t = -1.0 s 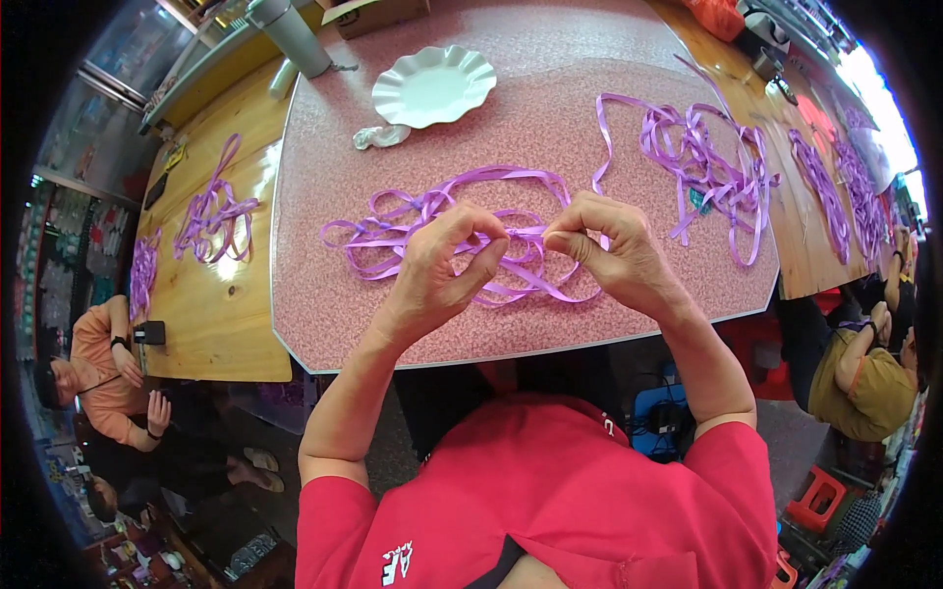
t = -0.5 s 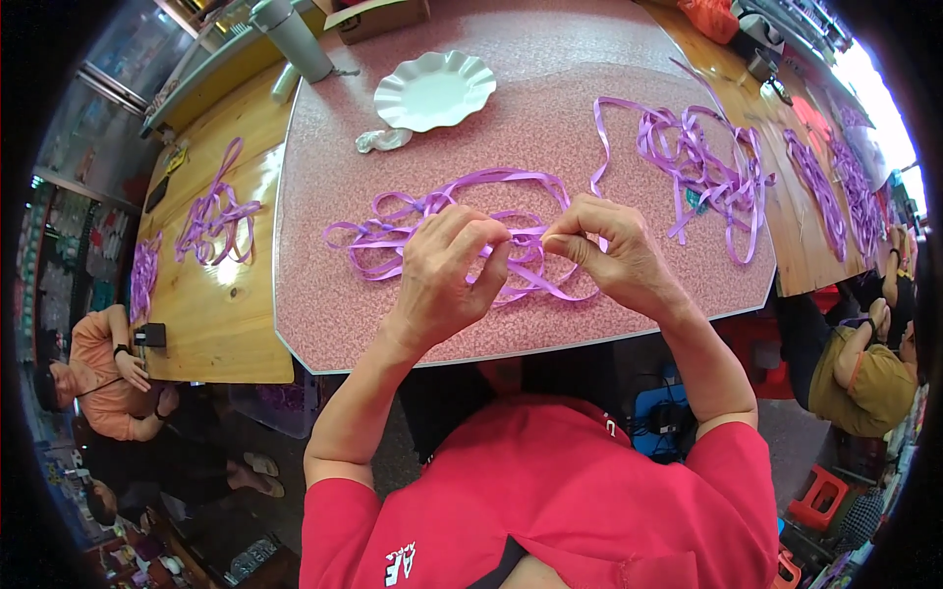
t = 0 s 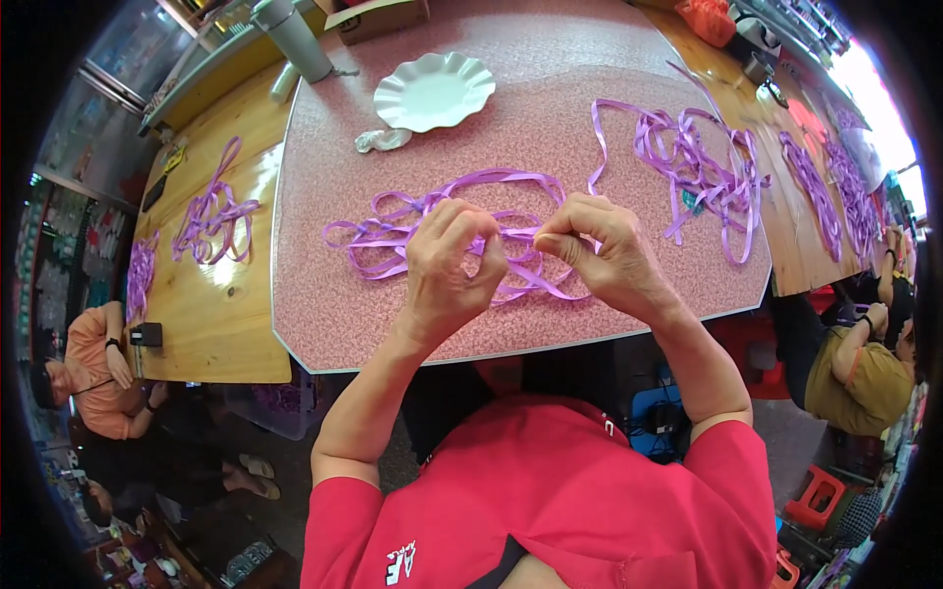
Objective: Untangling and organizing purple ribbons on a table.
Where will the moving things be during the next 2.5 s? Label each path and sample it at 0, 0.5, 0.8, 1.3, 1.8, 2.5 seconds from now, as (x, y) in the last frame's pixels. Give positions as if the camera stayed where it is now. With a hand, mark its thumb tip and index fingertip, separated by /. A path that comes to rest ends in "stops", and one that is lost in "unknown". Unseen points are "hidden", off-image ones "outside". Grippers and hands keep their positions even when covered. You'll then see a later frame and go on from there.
single purple ribbon strand: (517, 233) (534, 264) (555, 180) (647, 179) (637, 208) (623, 228)
looped bundle of purple ribbons: (464, 239) (464, 239) (464, 239) (484, 246) (469, 239) (454, 243)
left hand: (492, 241)/(493, 231) (520, 262)/(508, 261) (530, 193)/(550, 189) (478, 204)/(482, 205) (398, 241)/(401, 244) (428, 240)/(434, 246)
right hand: (544, 242)/(550, 237) (549, 263)/(558, 257) (577, 190)/(556, 198) (799, 136)/(781, 120) (720, 148)/(737, 131) (465, 256)/(457, 228)

